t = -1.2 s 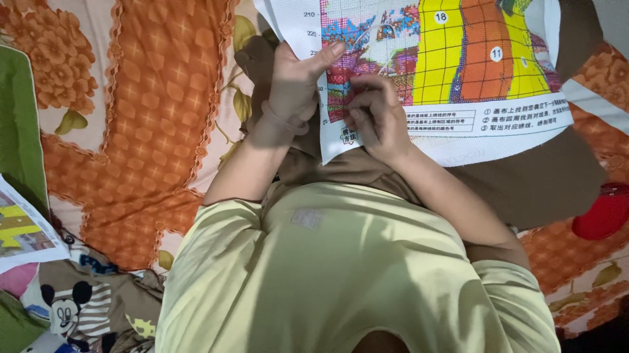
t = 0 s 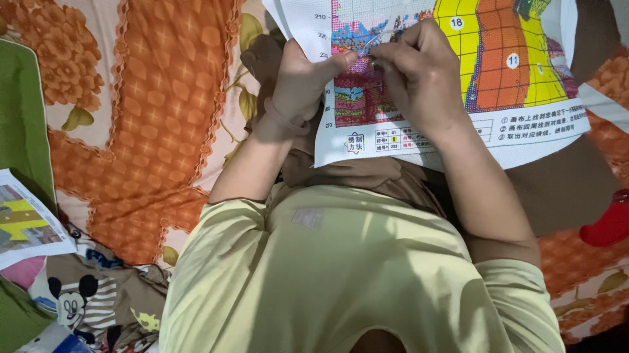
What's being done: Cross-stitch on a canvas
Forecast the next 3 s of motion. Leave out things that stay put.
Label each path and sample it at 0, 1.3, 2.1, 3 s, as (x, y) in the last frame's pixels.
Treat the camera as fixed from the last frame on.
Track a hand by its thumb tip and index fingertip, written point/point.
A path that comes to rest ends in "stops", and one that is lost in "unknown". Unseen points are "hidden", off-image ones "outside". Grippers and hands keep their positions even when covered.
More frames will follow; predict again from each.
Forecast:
embroidery needle with thread: (369, 57) (379, 64) (379, 65) (365, 60)
left hand: (353, 55)/(342, 25) (361, 59)/(351, 21) (361, 59)/(352, 25) (359, 61)/(354, 32)
right hand: (386, 53)/(374, 46) (390, 53)/(380, 53) (387, 53)/(381, 53) (367, 59)/(367, 55)

